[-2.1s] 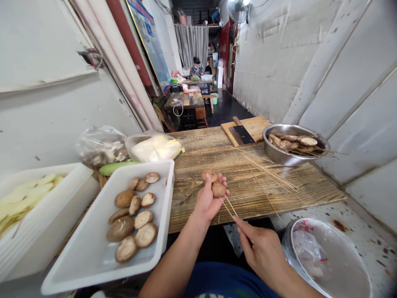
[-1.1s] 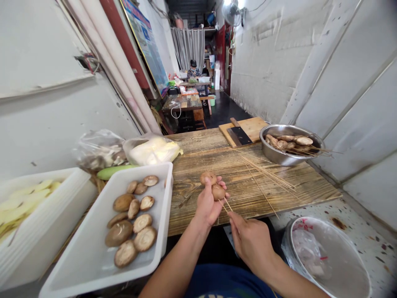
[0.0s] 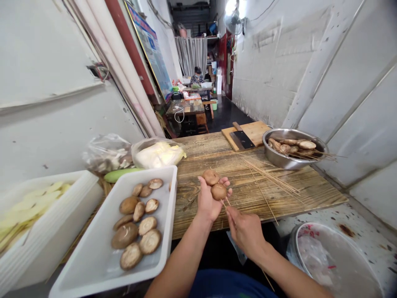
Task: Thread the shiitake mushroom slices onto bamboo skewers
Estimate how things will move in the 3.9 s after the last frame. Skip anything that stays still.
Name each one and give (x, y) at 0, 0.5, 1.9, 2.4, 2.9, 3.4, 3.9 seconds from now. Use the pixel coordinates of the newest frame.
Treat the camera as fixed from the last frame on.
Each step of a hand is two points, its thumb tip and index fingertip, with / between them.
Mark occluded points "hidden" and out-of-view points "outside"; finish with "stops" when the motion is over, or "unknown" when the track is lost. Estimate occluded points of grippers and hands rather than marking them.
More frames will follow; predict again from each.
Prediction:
skewer with two shiitake mushrooms: (217, 189) (217, 189) (217, 197) (216, 195) stops
bamboo skewer: (226, 209) (226, 211) (223, 214) (224, 216) (225, 215) (225, 216) (223, 212)
right hand: (230, 212)/(228, 217) (231, 214)/(226, 218) (229, 219)/(223, 223) (231, 224)/(222, 223) (229, 219)/(226, 227) (233, 226)/(224, 228) (228, 218)/(222, 222)

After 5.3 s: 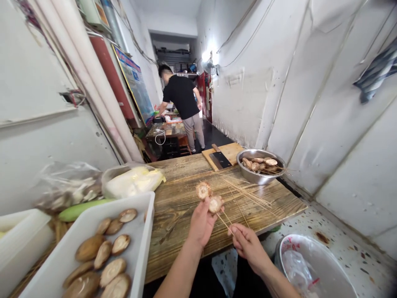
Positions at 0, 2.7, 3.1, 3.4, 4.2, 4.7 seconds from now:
large shiitake mushroom: (128, 215) (111, 203) (178, 173) (221, 177) (204, 205) (205, 204)
bamboo skewer: hidden (247, 186) (210, 206) (238, 201) (223, 233) (223, 232)
left hand: (209, 197)/(213, 193) (120, 207)/(119, 204) (182, 171)/(181, 167) (215, 173)/(221, 169) (198, 197)/(204, 195) (197, 195)/(206, 195)
right hand: (231, 226)/(228, 237) (243, 198)/(240, 194) (215, 220)/(207, 218) (242, 215)/(240, 200) (236, 262)/(228, 243) (240, 260)/(231, 242)

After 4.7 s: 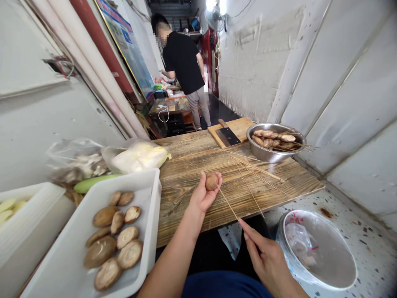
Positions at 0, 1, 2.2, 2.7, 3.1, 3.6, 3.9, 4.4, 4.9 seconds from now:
large shiitake mushroom: (212, 181) (217, 183) (245, 239) (229, 218) (239, 228) (216, 200) (223, 202) (221, 201) (207, 197)
bamboo skewer: (231, 209) (233, 210) hidden hidden hidden (235, 224) (235, 220) (233, 216) (227, 218)
left hand: (203, 172)/(212, 172) (216, 174)/(219, 175) (257, 252)/(259, 230) (236, 215)/(237, 203) (246, 225)/(248, 214) (219, 190)/(222, 189) (214, 187)/(226, 188) (213, 193)/(219, 186) (204, 191)/(206, 186)
right hand: (248, 238)/(239, 220) (243, 233)/(236, 216) (256, 262)/(239, 259) unknown

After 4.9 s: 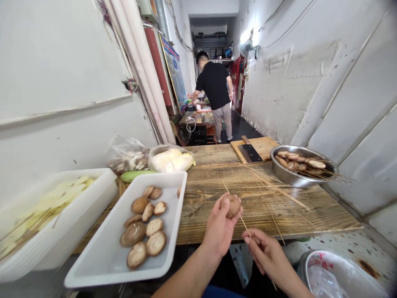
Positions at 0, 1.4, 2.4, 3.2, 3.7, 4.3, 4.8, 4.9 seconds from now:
large shiitake mushroom: (231, 206) (228, 202) (229, 213) (253, 232) (245, 228) (249, 235) stops
bamboo skewer: (247, 232) (247, 226) (238, 224) (265, 248) (255, 241) (261, 248) stops
small shiitake mushroom: (179, 190) (179, 190) (173, 184) (229, 198) (228, 203) (234, 200) stops
left hand: (230, 200)/(232, 196) (225, 195)/(225, 193) (172, 178)/(172, 177) (229, 194)/(230, 192) (224, 191)/(234, 193) (231, 194)/(237, 193) stops
right hand: (246, 236)/(243, 242) (250, 202)/(250, 206) (239, 228)/(234, 231) (269, 255)/(259, 260) (258, 243)/(250, 252) (263, 251)/(257, 263) stops

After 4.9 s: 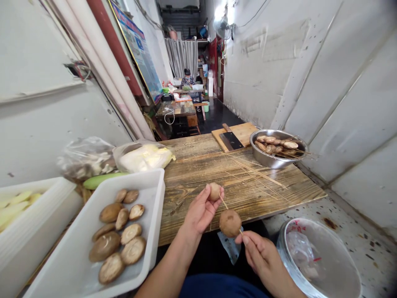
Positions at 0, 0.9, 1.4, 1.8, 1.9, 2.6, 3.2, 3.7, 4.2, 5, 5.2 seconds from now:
large shiitake mushroom: (230, 223) (232, 224) (232, 225) (232, 225) (232, 226) (232, 223) (225, 209) (226, 221) (227, 223) (216, 201) (214, 200)
bamboo skewer: (241, 234) (243, 234) (243, 236) (243, 236) (243, 237) (244, 234) (236, 223) (238, 232) (238, 236) (236, 226) (235, 226)
small shiitake mushroom: (214, 192) (215, 193) (213, 193) (215, 195) (216, 195) (220, 199) (212, 186) (212, 193) (216, 200) (206, 186) (205, 186)
left hand: (210, 186)/(215, 186) (213, 187)/(217, 185) (212, 187)/(215, 185) (214, 189)/(218, 186) (215, 189)/(218, 186) (218, 193)/(224, 189) (228, 199)/(231, 196) (204, 185)/(214, 182) (215, 190)/(220, 188) (215, 196)/(215, 192) (211, 194)/(211, 190)
right hand: (243, 236)/(236, 245) (245, 238)/(239, 247) (245, 240)/(239, 250) (245, 240)/(241, 251) (245, 240)/(241, 251) (246, 239)/(242, 249) (234, 225)/(231, 235) (239, 229)/(237, 244) (238, 234)/(237, 250) (238, 199)/(238, 206) (245, 185)/(247, 181)

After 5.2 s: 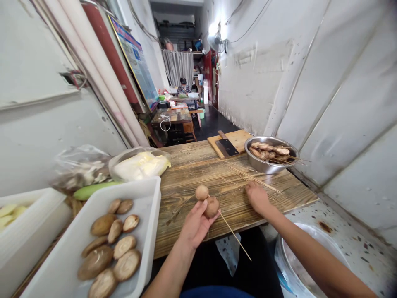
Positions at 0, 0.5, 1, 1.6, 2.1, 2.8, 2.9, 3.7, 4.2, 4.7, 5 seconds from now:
large shiitake mushroom: (211, 207) (204, 202) (202, 203) (204, 204) (200, 202) (198, 202) (200, 202) (199, 203) (200, 204) (203, 205) (205, 207)
bamboo skewer: (233, 233) (227, 221) (217, 234) (220, 232) (220, 225) (221, 223) (222, 224) (222, 226) stops
small shiitake mushroom: (202, 193) (194, 190) (197, 190) (198, 191) (190, 190) (188, 190) (189, 190) (188, 191) (190, 191) (194, 190) (195, 191)
bamboo skewer: hidden (233, 200) (218, 233) (218, 232) (216, 237) (216, 234) (216, 233) (217, 235) (217, 236) (219, 237) (220, 238)
left hand: (208, 201)/(208, 197) (202, 198)/(202, 192) (198, 195)/(205, 193) (200, 197)/(205, 195) (195, 195)/(199, 192) (193, 196)/(196, 192) (193, 195)/(197, 192) (193, 196)/(197, 193) (195, 196)/(198, 193) (198, 198)/(203, 193) (200, 199)/(206, 194)
right hand: (241, 191)/(243, 187) (247, 215)/(239, 211) (242, 265)/(228, 243) (242, 266)/(228, 245) (240, 271)/(226, 248) (232, 258)/(223, 244) (232, 257)/(223, 243) (233, 260)/(224, 244) (233, 261)/(224, 246) (232, 257)/(225, 244) (230, 254)/(225, 242)

